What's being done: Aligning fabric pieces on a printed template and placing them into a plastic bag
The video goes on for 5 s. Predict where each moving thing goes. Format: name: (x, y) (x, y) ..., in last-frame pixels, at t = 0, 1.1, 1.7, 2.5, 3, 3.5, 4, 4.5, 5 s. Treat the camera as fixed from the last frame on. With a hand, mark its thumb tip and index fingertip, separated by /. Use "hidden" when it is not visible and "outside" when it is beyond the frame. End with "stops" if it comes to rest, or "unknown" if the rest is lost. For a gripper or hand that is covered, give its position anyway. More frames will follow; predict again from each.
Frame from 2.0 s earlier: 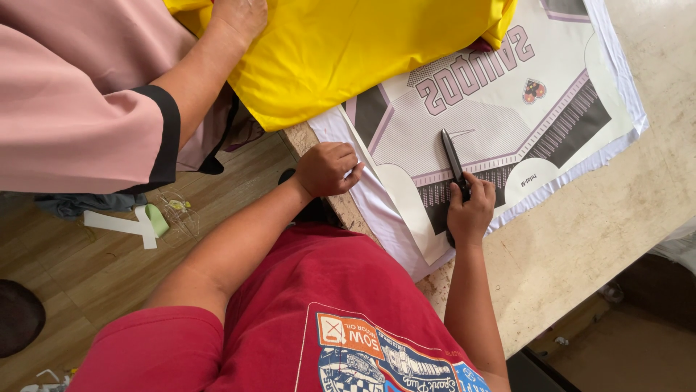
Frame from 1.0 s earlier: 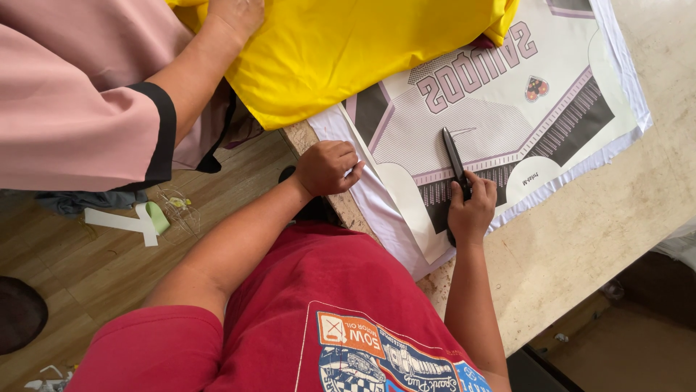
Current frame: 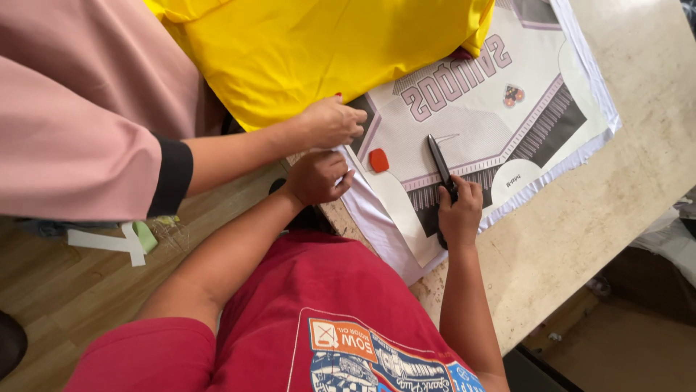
black tailor's scissors: (447, 184) (447, 194) (452, 187) (473, 181) (473, 195) (473, 195) (473, 195) (473, 195) (472, 185)
orange tailor's chalk: (378, 160) (495, 197) (497, 205) stops
left hand: (352, 172)/(336, 177) (348, 170)/(338, 173) (350, 163)/(347, 153) (351, 164)/(348, 157) (352, 165)/(351, 151) (352, 166)/(352, 151) (351, 167)/(349, 153) (351, 166)/(349, 153) (357, 161)/(358, 137)
right hand: (440, 189)/(453, 177) (484, 200)/(501, 193) (450, 198)/(461, 189) (467, 194)/(480, 188) (423, 181)/(444, 170) (405, 179)/(424, 168) (404, 178)/(423, 168) (405, 179)/(425, 168) (465, 194)/(481, 190)

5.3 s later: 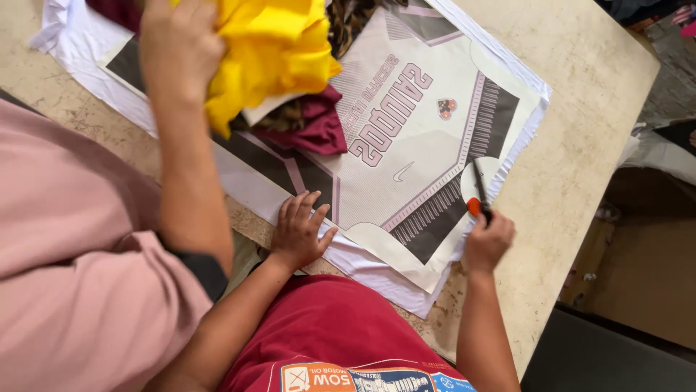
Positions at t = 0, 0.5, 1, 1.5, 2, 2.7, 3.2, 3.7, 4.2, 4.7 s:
black tailor's scissors: (484, 205) (513, 224) (511, 234) stops
right hand: (476, 216)/(485, 214) (509, 235)/(519, 235) (459, 208)/(471, 200) (458, 208)/(471, 200) (459, 207)/(471, 202) (460, 208)/(472, 202) (460, 208)/(473, 202) (459, 208)/(474, 199) (470, 211)/(479, 202) (477, 214)/(487, 207)

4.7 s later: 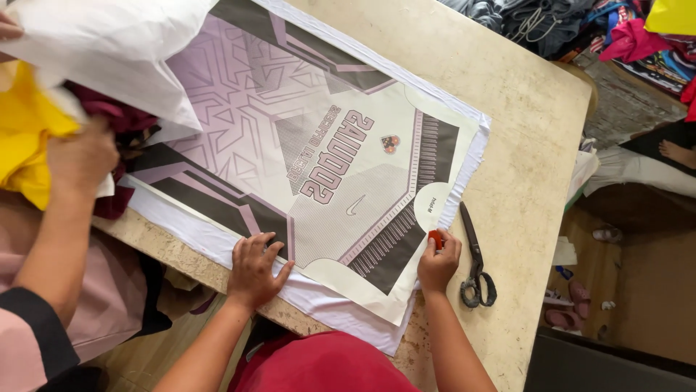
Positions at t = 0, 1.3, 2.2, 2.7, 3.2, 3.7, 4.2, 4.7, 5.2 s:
orange tailor's chalk: (436, 238) (432, 239) (433, 241) (432, 241) (432, 242) (431, 242) (440, 279) stops
right hand: (432, 238)/(439, 230) (422, 240)/(433, 231) (422, 241)/(432, 232) (421, 240)/(431, 231) (421, 240)/(432, 232) (422, 242)/(430, 231) (432, 279)/(444, 270) (455, 287)/(464, 283) (477, 288)/(485, 280)

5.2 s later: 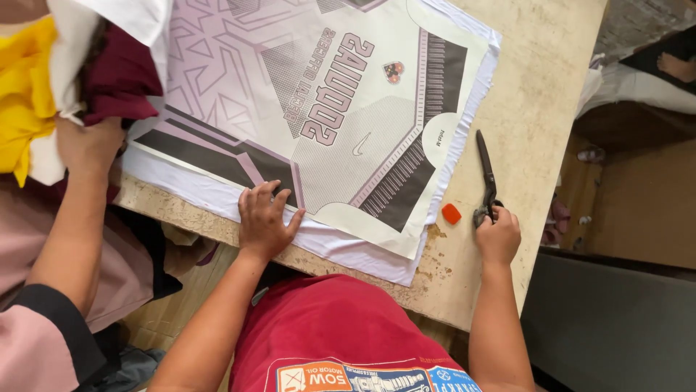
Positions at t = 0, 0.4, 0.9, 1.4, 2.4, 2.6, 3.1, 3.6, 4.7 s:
left hand: (302, 211)/(287, 193) (301, 213)/(287, 194) (301, 213)/(288, 196) (287, 216)/(276, 193) (303, 218)/(291, 181) (303, 220)/(291, 177) (307, 212)/(291, 172) (304, 217)/(287, 176) (219, 210)/(203, 198)
right hand: (485, 218)/(493, 209) (378, 231)/(391, 215) (363, 233)/(381, 212) (410, 243)/(425, 238) (459, 144)/(469, 132) (475, 81)/(480, 70) (487, 38)/(493, 32) (486, 103)/(501, 93) (308, 189)/(315, 171)

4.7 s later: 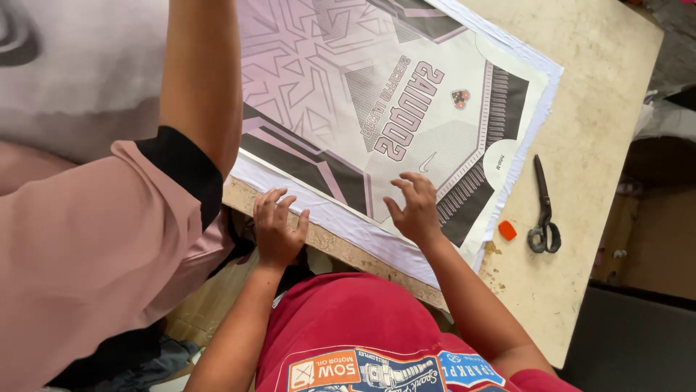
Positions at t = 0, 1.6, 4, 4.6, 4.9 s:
white bag with logo: (82, 76) (144, 2) hidden (468, 233) (535, 344)
left hand: (308, 211)/(296, 198) (159, 74)/(136, 82) unknown
right hand: (385, 198)/(394, 182) (421, 190)/(431, 177) (425, 188)/(434, 177) (487, 185)/(428, 169) (482, 242)/(418, 210)

